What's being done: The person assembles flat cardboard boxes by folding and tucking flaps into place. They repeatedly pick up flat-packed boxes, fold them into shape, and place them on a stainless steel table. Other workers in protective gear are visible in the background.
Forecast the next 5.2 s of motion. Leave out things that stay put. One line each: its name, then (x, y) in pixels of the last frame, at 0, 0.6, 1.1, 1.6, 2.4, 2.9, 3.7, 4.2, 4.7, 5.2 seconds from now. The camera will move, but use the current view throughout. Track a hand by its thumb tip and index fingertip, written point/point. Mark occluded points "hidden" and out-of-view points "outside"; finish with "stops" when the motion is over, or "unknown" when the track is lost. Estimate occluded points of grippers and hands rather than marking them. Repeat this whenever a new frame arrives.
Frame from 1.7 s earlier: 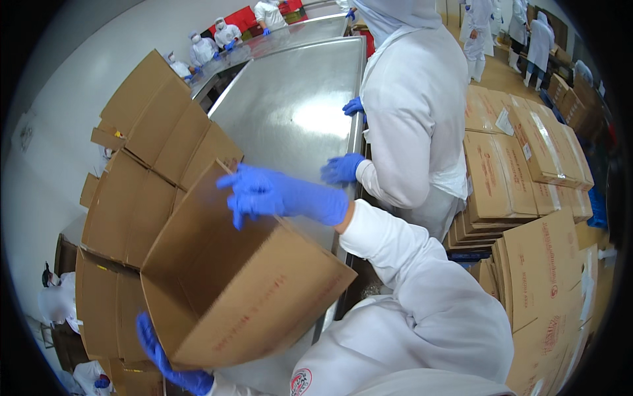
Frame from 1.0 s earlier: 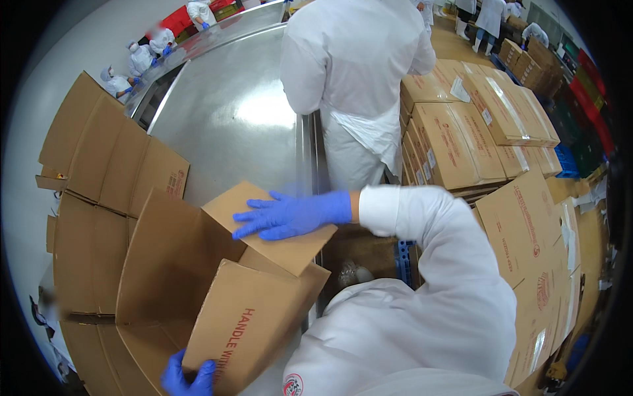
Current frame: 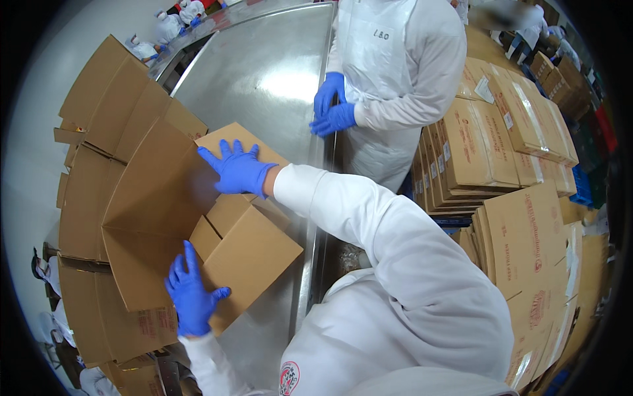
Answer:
open brown cardboard box: (198, 226) (193, 224) (191, 229) (215, 247) (225, 253) (218, 247) (222, 299) (238, 333) (227, 316) (203, 292)
left hand: (222, 290)/(196, 256) (230, 286)/(226, 269) (243, 289)/(233, 272) (265, 295)/(245, 266) (200, 318)/(178, 305) (257, 325)/(239, 317) (269, 374)/(250, 369) (182, 291)/(146, 257) (232, 221)/(242, 211) (276, 334)/(286, 311)
right hand: (221, 184)/(205, 151) (227, 187)/(228, 160) (241, 227)/(206, 187) (295, 255)/(277, 240) (299, 256)/(282, 243) (301, 252)/(279, 243) (252, 235)/(237, 210) (245, 284)/(225, 268) (219, 286)/(219, 283) (268, 337)/(253, 323)

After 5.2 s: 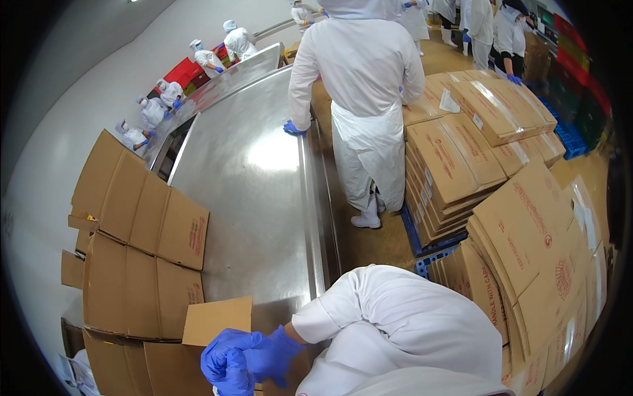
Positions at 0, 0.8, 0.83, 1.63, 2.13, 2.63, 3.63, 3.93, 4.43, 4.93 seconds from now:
left hand: (239, 349)/(255, 340) (293, 307)/(292, 293) (294, 308)/(293, 294) (325, 308)/(324, 284) (336, 285)/(330, 260) (341, 317)/(341, 294) (347, 313)/(341, 286) (347, 312)/(342, 287) (356, 294)/(356, 266) (340, 291)/(340, 270)
right hand: (280, 385)/(265, 375) (262, 347)/(256, 352) (262, 346)/(256, 351) (262, 317)/(251, 322) (266, 341)/(254, 349) (285, 344)/(271, 348) (274, 345)/(261, 350) (276, 338)/(264, 343) (278, 312)/(264, 316) (279, 297)/(261, 300)

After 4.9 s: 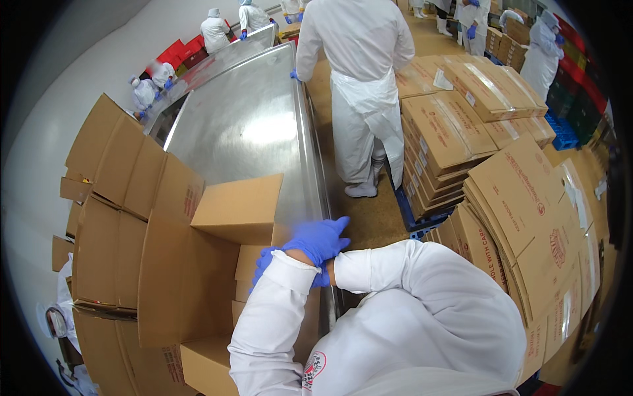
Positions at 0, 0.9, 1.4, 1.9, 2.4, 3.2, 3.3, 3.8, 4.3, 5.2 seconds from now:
left hand: (345, 242)/(343, 223) (326, 232)/(316, 214) (325, 233)/(316, 216) (329, 234)/(317, 223) (330, 232)/(316, 228) (331, 234)/(317, 228) (331, 234)/(318, 227) (331, 230)/(323, 206) (333, 238)/(321, 229) (332, 239)/(322, 229)
right hand: (283, 249)/(264, 254) (271, 271)/(253, 274) (272, 270)/(257, 273) (281, 264)/(267, 267) (279, 260)/(263, 261) (282, 290)/(262, 280) (283, 291)/(263, 281) (281, 259)/(266, 265) (278, 290)/(260, 283) (273, 288)/(258, 283)

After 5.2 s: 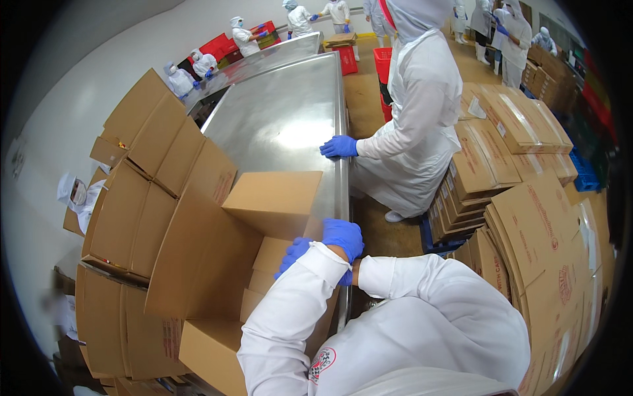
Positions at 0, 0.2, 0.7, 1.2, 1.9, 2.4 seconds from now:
right hand: (295, 283)/(281, 277) (296, 284)/(280, 275) (303, 284)/(284, 274) (304, 268)/(286, 266) (297, 279)/(285, 274) (290, 276)/(295, 272)

